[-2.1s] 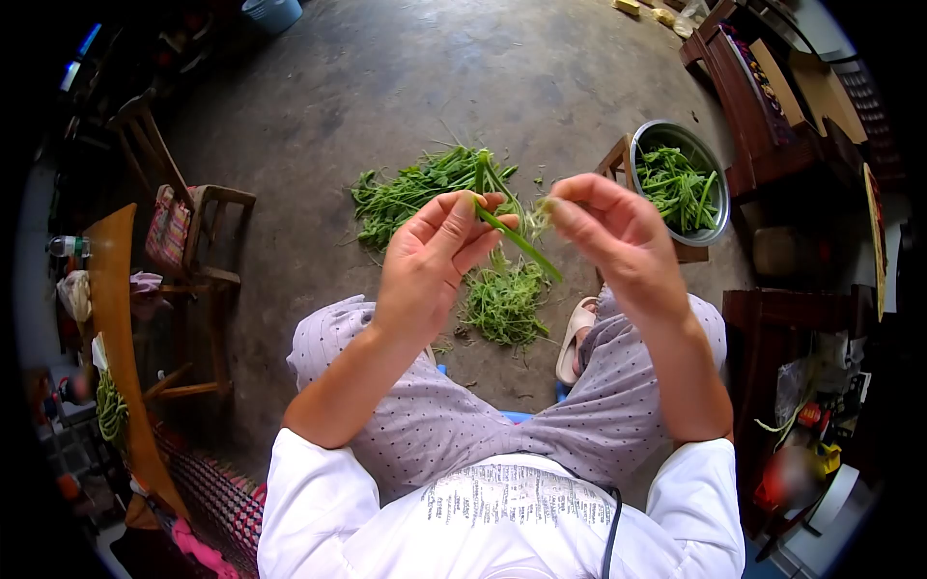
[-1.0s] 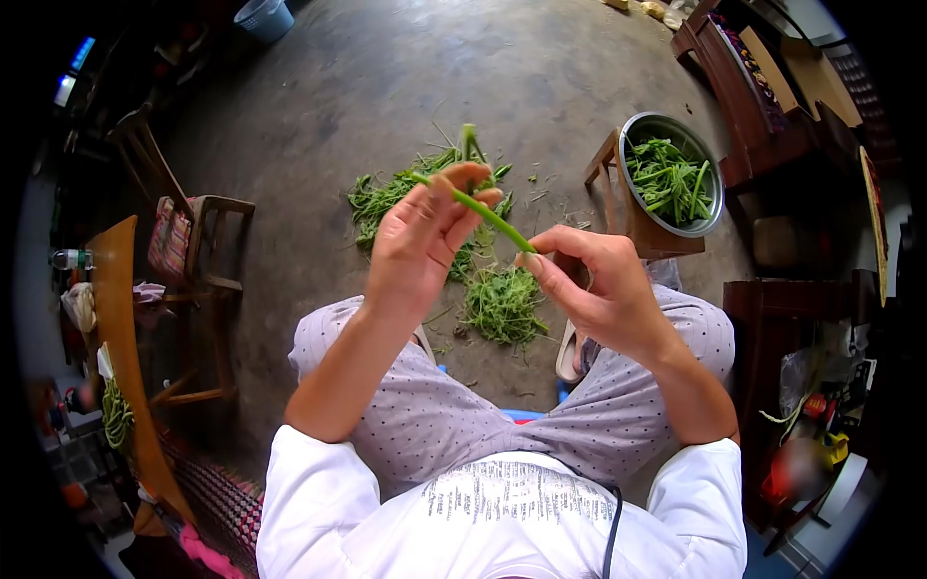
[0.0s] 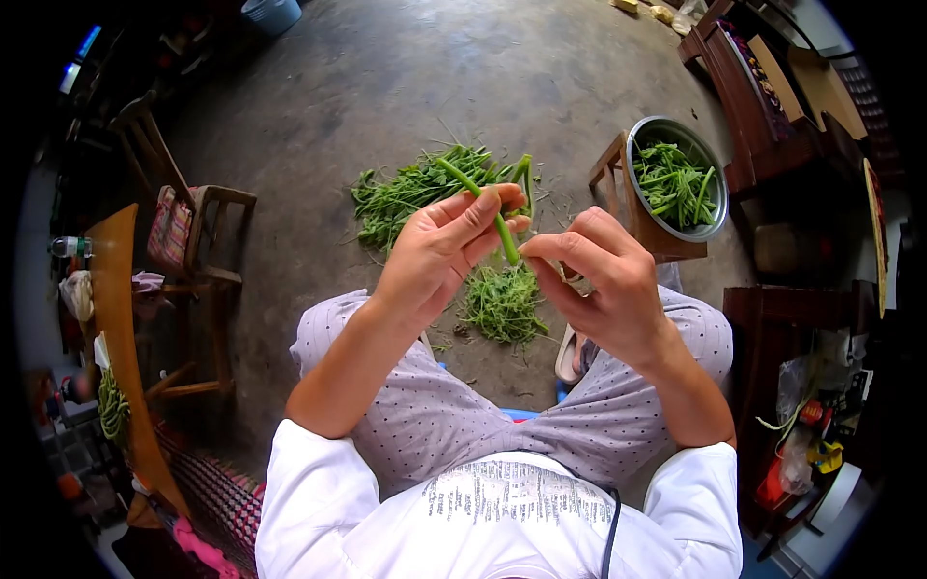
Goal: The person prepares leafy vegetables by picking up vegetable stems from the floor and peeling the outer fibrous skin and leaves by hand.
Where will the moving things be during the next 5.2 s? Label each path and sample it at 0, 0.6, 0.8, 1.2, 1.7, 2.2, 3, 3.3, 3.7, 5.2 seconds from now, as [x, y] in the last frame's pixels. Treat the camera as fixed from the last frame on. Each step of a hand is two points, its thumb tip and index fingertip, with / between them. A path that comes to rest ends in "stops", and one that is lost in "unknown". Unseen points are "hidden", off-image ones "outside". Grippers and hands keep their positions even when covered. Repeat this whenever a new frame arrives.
green leafy vegetable stem: [497, 220] [487, 227] [501, 224] [508, 226] [543, 168] [587, 227] [518, 216] [502, 215] [498, 212] [466, 207]
left hand: [479, 189]/[506, 188] [477, 202]/[506, 191] [505, 219]/[526, 203] [515, 219]/[531, 196] [519, 188]/[526, 174] [562, 230]/[570, 222] [511, 226]/[507, 210] [484, 216]/[483, 196] [438, 185]/[444, 169] [418, 185]/[427, 162]
right hand: [542, 262]/[538, 249] [565, 236]/[557, 214] [547, 245]/[543, 224] [598, 215]/[589, 216] [683, 190]/[665, 184] [621, 231]/[610, 206] [538, 211]/[529, 216] [520, 217]/[523, 221] [558, 211]/[551, 201] [521, 248]/[517, 240]

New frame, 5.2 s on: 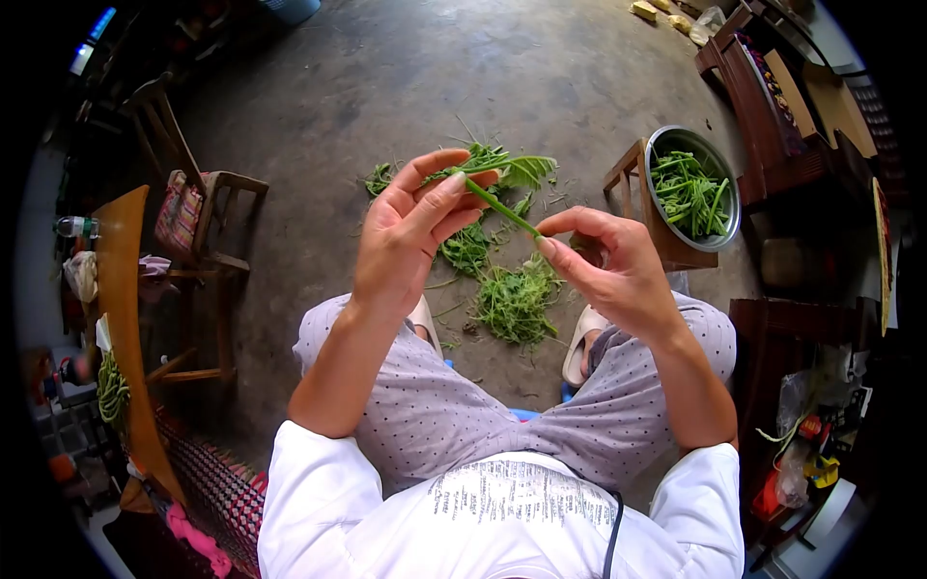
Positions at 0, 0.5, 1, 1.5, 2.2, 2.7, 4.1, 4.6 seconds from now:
green leafy vegetable stem: [495, 203] [512, 218] [526, 207] [520, 213] [527, 200] [523, 213] [559, 222] [557, 219]
left hand: [450, 177]/[458, 155] [486, 200]/[499, 176] [504, 210]/[520, 187] [505, 217]/[524, 194] [510, 204]/[521, 186] [470, 184]/[477, 175] [525, 229]/[547, 206] [536, 221]/[543, 199]
right hand: [548, 246]/[544, 238] [558, 232]/[553, 217] [537, 220]/[533, 208] [534, 227]/[537, 222] [540, 210]/[536, 208] [598, 189]/[581, 188] [580, 236]/[577, 218] [569, 225]/[571, 220]

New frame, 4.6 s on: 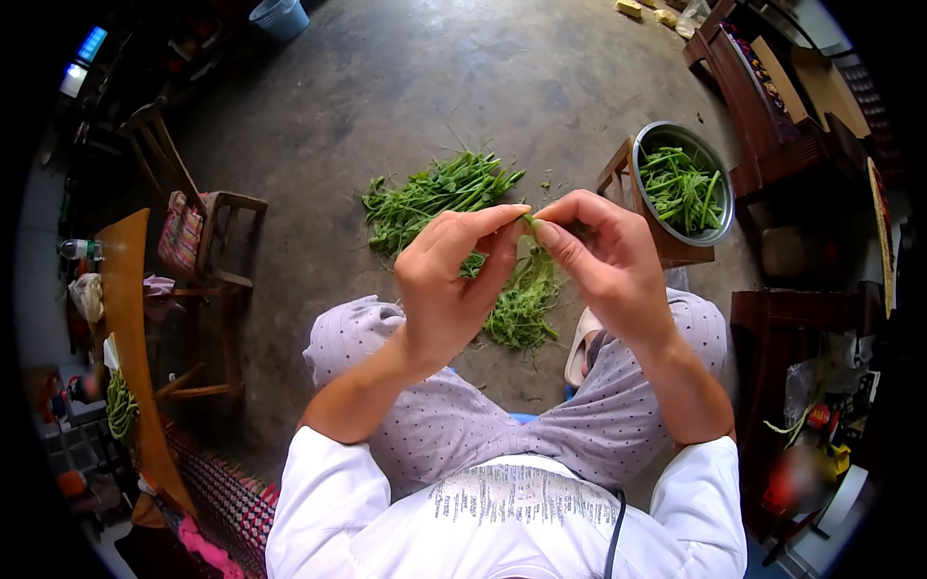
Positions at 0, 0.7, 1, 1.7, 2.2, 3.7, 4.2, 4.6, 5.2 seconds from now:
green leafy vegetable stem: [530, 227] [533, 236] [526, 239] [454, 223] [434, 215] [518, 254] [521, 261] [500, 251] [417, 188]
left hand: [510, 230]/[515, 209] [511, 224]/[516, 210] [498, 213]/[518, 202] [412, 173]/[430, 160] [374, 171]/[389, 160] [510, 262]/[517, 251] [509, 265]/[521, 254] [489, 229]/[503, 222] [379, 174]/[393, 158]
right hand: [541, 232]/[544, 227] [542, 230]/[540, 229] [532, 231]/[528, 240] [513, 275]/[521, 269] [514, 279]/[518, 274] [522, 270]/[523, 226] [536, 253]/[538, 243] [533, 260]/[540, 249] [657, 315]/[658, 299]

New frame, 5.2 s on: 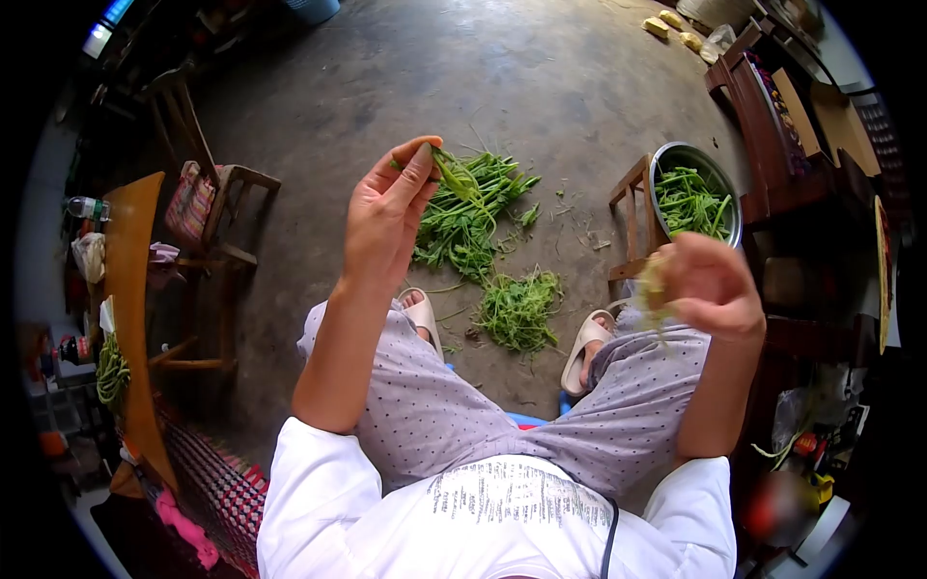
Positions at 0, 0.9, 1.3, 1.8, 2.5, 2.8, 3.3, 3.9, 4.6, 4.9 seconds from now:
green leafy vegetable stem: [453, 174] [722, 214] [705, 235] [742, 166] [586, 234] [557, 248] [569, 250] [577, 255] [538, 251] [531, 242]
left hand: [418, 155]/[433, 143] [720, 191]/[711, 186] [715, 221]/[707, 210] [758, 156]/[735, 124] [574, 200]/[580, 178] [547, 234]/[552, 207] [558, 269]/[559, 240] [570, 271]/[571, 246] [521, 222]/[532, 203] [516, 213]/[528, 196]
right hand: [676, 313]/[677, 299] [743, 246]/[746, 229] [726, 238]/[714, 230] [643, 292]/[640, 281] [625, 303]/[624, 289] [604, 264]/[604, 257] [587, 241]/[583, 237] [589, 252]/[597, 242] [589, 286]/[603, 275] [679, 271]/[666, 259]

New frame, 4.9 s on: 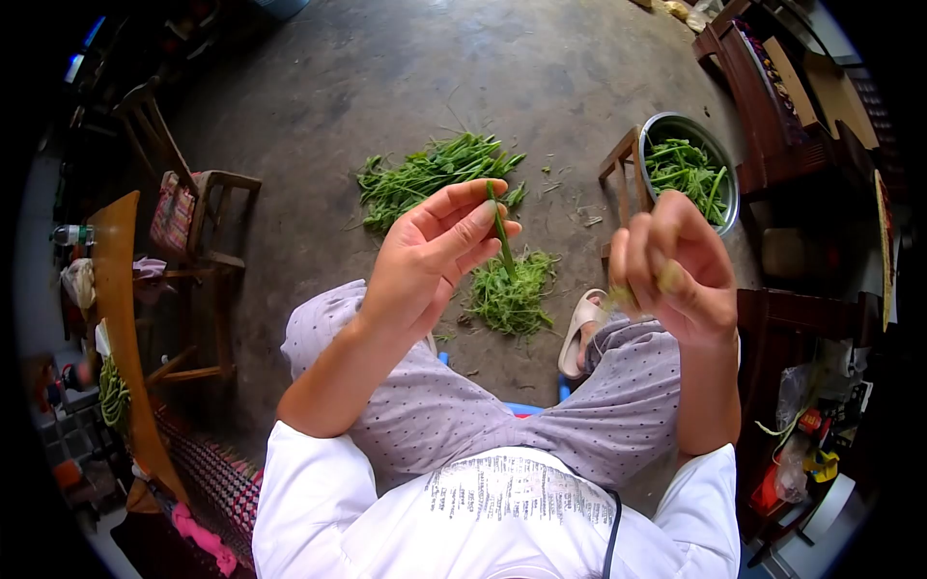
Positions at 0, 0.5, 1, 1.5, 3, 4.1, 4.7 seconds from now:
green leafy vegetable stem: [503, 239] [530, 237] [498, 229] [536, 244] [535, 245] [536, 243] [498, 220]
left hand: [482, 209]/[498, 187] [526, 248]/[539, 225] [510, 250]/[545, 226] [522, 231]/[528, 200] [515, 233]/[524, 217] [504, 243]/[521, 230] [460, 198]/[470, 184]
right hand: [675, 277]/[659, 260] [572, 243]/[559, 231] [568, 247]/[556, 241] [565, 231]/[554, 225] [551, 254]/[551, 239] [553, 244]/[552, 243] [587, 233]/[575, 225]

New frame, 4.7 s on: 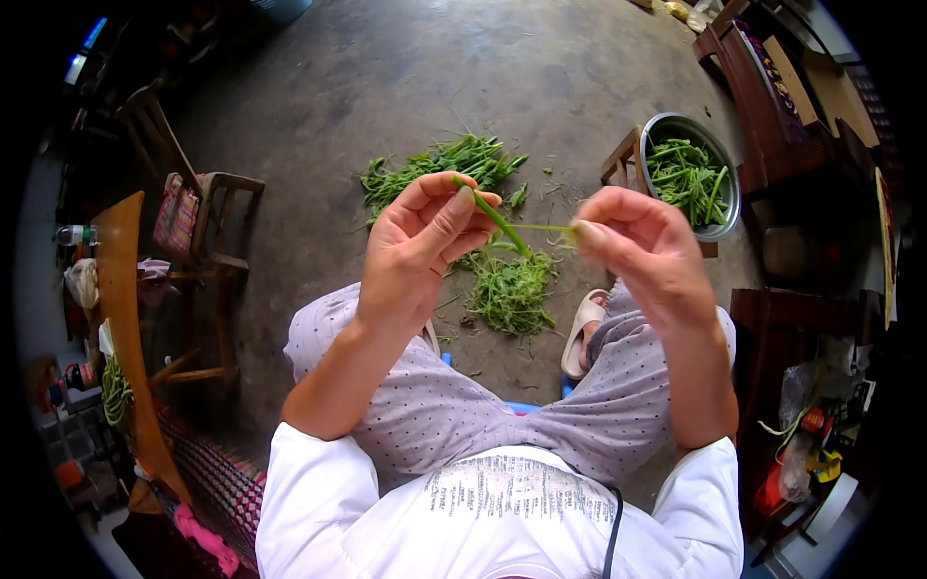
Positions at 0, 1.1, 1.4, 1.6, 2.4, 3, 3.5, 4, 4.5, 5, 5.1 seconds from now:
long thick leafy vegetable stem: hidden hidden hidden [457, 200] [531, 176] [564, 210] [631, 192] [650, 252] [605, 231] [492, 198] [493, 200]
left hand: [459, 197]/[470, 184] [587, 82]/[579, 76] [447, 188]/[449, 185] [460, 190]/[456, 185] [469, 210]/[486, 198] [523, 198]/[525, 188] [387, 161]/[384, 166] [345, 157]/[353, 135] [573, 293]/[587, 272] [474, 170]/[484, 165] [475, 170]/[483, 168]
right hand: [583, 231]/[572, 223] [557, 315]/[549, 304] [551, 298]/[547, 292] [548, 297]/[542, 287] [596, 176]/[595, 146] [605, 208]/[595, 189] [751, 184]/[750, 157] [766, 205]/[758, 170] [650, 185]/[622, 151] [534, 248]/[529, 245] [534, 242]/[526, 241]

